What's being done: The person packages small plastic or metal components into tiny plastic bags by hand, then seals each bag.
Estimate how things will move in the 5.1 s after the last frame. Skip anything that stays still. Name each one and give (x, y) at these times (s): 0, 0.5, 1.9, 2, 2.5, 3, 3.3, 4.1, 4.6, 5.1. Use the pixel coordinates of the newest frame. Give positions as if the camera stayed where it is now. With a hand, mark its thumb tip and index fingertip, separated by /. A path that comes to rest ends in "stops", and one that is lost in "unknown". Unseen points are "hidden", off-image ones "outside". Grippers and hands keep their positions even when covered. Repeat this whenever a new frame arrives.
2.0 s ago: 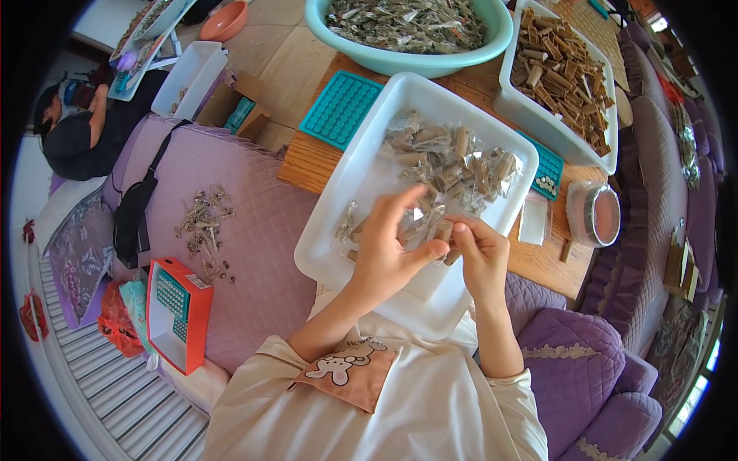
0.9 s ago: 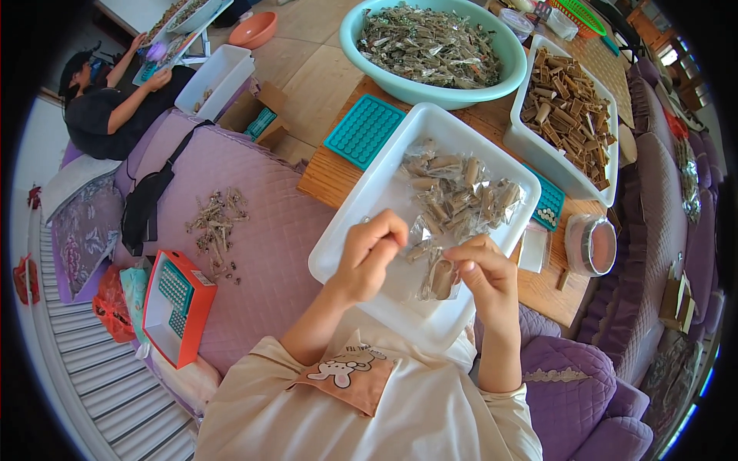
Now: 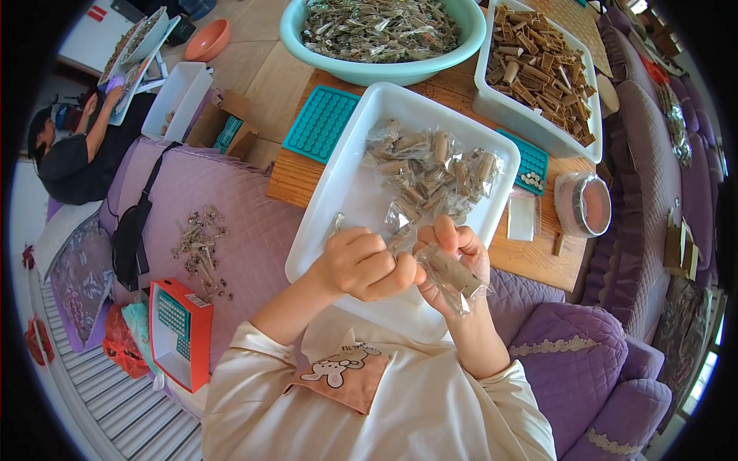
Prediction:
clear bag with brown tube: (450, 277) (445, 219) (462, 151) stops
small clear plastic bag: hidden hidden (422, 239) (410, 247) (362, 232) (375, 247) (393, 251) (373, 252) (381, 275) (412, 238)
brown cylindrical tube: hidden (445, 257) hidden hidden hidden (511, 227) (509, 222) (449, 255) (437, 221) (460, 230)
small wrapped metal pin: hidden hidden hidden hidden hidden (461, 243) (449, 241) (440, 254) (435, 261) hidden
left hand: (423, 264)/(399, 258) (403, 274)/(392, 269) (417, 257)/(425, 233) (409, 253)/(414, 236) (369, 248)/(380, 230) (370, 268)/(389, 228) (397, 270)/(422, 226) (368, 237)/(375, 231) (408, 276)/(414, 274) (425, 262)/(417, 232)
right hand: (455, 229)/(454, 244) (447, 193)/(451, 207) (455, 257)/(457, 248) (441, 259)/(440, 244) (446, 273)/(441, 262) (503, 256)/(475, 238) (538, 235)/(482, 218) (437, 277)/(442, 241) (441, 234)/(433, 192) (459, 240)/(453, 214)

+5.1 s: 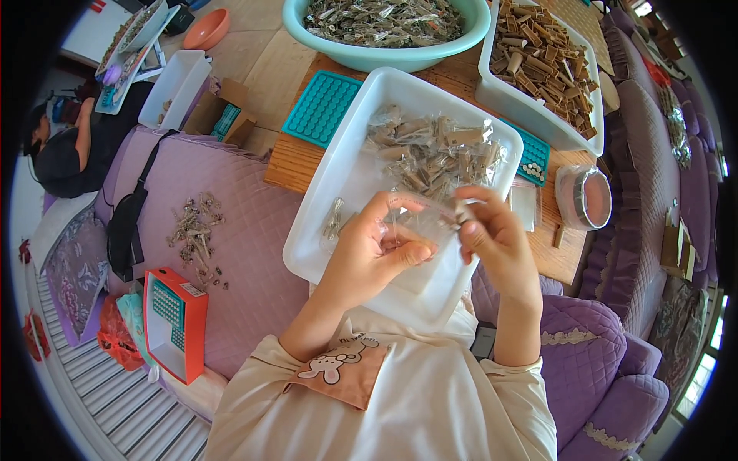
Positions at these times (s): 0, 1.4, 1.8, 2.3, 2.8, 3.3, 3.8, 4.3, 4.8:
small clear plastic bag: (415, 221) (417, 253) (424, 253) (430, 241) (429, 230) (431, 208) (425, 211) (403, 192) (403, 207)
brown cylindrical tube: (464, 216) (465, 214) (461, 225) (453, 232) (441, 221) (426, 212) (420, 226) (410, 214) (407, 215)
small wrapped metal pin: hidden (448, 235) (454, 245) (454, 248) (450, 237) (439, 239) (441, 231) (423, 199) hidden
left hand: (429, 245)/(420, 215) (432, 267)/(432, 236) (437, 269)/(438, 237) (442, 263)/(439, 223) (438, 241)/(436, 210) (427, 227)/(434, 194) (424, 214)/(425, 186) (411, 204)/(407, 176) (379, 198)/(391, 182)
right hand: (463, 224)/(457, 198) (466, 214)/(474, 209) (466, 219)/(470, 215) (464, 223)/(467, 211) (463, 226)/(464, 206) (439, 220)/(451, 200) (444, 197)/(444, 194) (431, 216)/(423, 161) (427, 190)/(406, 180)

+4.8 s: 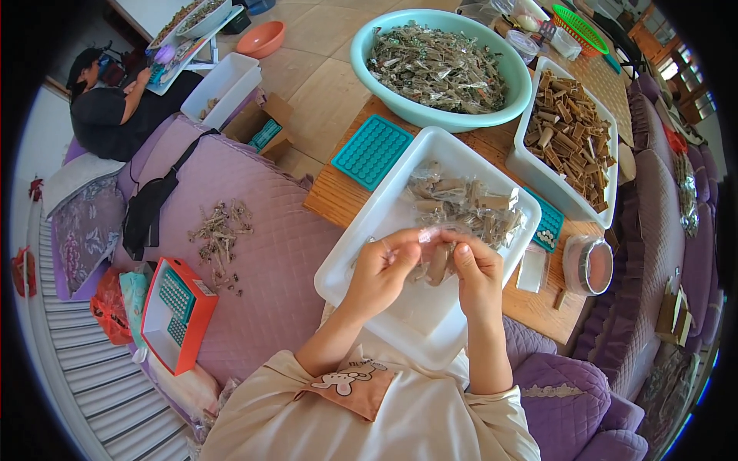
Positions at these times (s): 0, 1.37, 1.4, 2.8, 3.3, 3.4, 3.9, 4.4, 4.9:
small clear plastic bag: (436, 256) (431, 259) (431, 260) (454, 277) (488, 264) (470, 232) (471, 252) stops
brown cylindrical tube: (438, 263) (430, 263) (432, 263) (451, 271) (486, 258) (469, 225) hidden hidden hidden
left hand: (420, 245)/(430, 232) (393, 244)/(397, 243) (400, 247)/(403, 246) (426, 254)/(427, 247) (271, 187)/(283, 212) (196, 90)/(213, 119) (312, 122)/(306, 122) (291, 152)/(285, 130) (236, 169)/(247, 153)
right hand: (459, 245)/(442, 233) (449, 247)/(436, 237) (451, 247)/(437, 238) (476, 245)/(473, 252) (483, 230)/(502, 250) (479, 202)/(490, 218) (500, 245)/(497, 223) (539, 277)/(540, 268) (550, 278)/(553, 268)

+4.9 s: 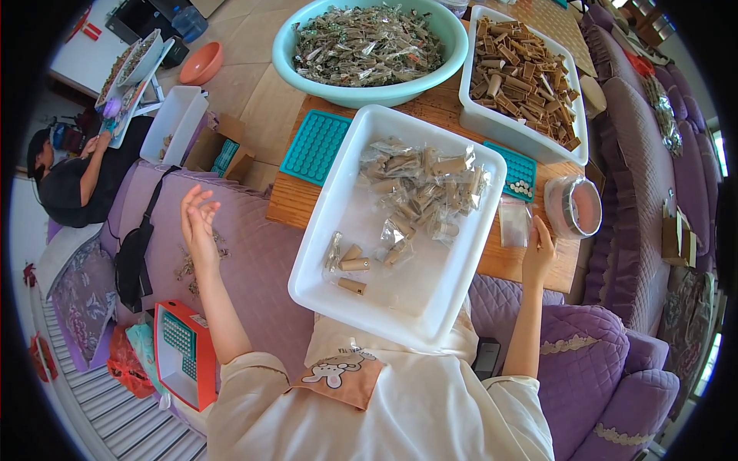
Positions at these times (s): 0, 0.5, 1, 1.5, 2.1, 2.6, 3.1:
small clear plastic bag: (515, 219) (543, 204) (296, 228) (267, 223) (275, 232) (340, 249) (363, 258)
brown cylindrical tube: (354, 264) (354, 264) (353, 264) (352, 264) (357, 263) (378, 273) (400, 241)
left hand: (190, 205)/(198, 186) (249, 257)/(271, 222) (322, 256)/(323, 228) (280, 249)/(273, 225) (286, 276)/(287, 237) (346, 276)/(351, 252) (383, 293)/(382, 286)
right hand: (535, 229)/(537, 219) (527, 235)/(545, 212) (345, 253)/(308, 228) (368, 277)/(366, 258) (364, 271)/(369, 264) (381, 284)/(381, 274) (403, 227)/(400, 232)

